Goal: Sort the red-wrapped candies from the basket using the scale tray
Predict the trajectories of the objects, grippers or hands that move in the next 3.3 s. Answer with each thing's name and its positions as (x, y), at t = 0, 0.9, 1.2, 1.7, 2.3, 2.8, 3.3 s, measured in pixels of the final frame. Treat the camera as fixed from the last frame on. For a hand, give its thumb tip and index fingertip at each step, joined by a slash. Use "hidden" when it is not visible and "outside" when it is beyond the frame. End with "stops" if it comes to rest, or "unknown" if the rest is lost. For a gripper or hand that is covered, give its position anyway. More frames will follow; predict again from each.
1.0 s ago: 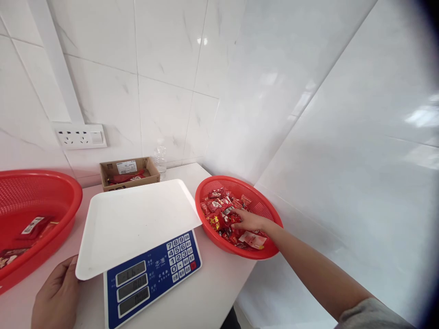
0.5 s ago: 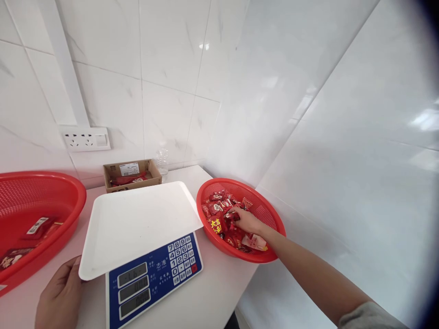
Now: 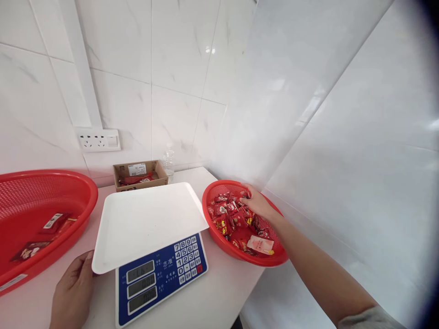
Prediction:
orange-red wrapped candy: hidden (166, 239) (161, 236) (162, 232) (169, 218) stops
dark red wrapped candy: hidden (167, 200) (165, 210) (158, 208) stops
red wrapped candy: hidden (184, 213) (182, 213) (180, 205) (170, 201) stops
left hand: (93, 255)/(95, 258) (93, 254)/(101, 254) (94, 254)/(101, 252) (96, 254)/(103, 250) (96, 254)/(102, 251) (96, 256)/(100, 254) (97, 255)/(98, 256)
right hand: (241, 198)/(239, 185) (164, 195)/(165, 190) (164, 199)/(166, 189) (158, 235)/(153, 216) (217, 200)/(212, 188) (244, 221)/(243, 216) (245, 209)/(238, 198)

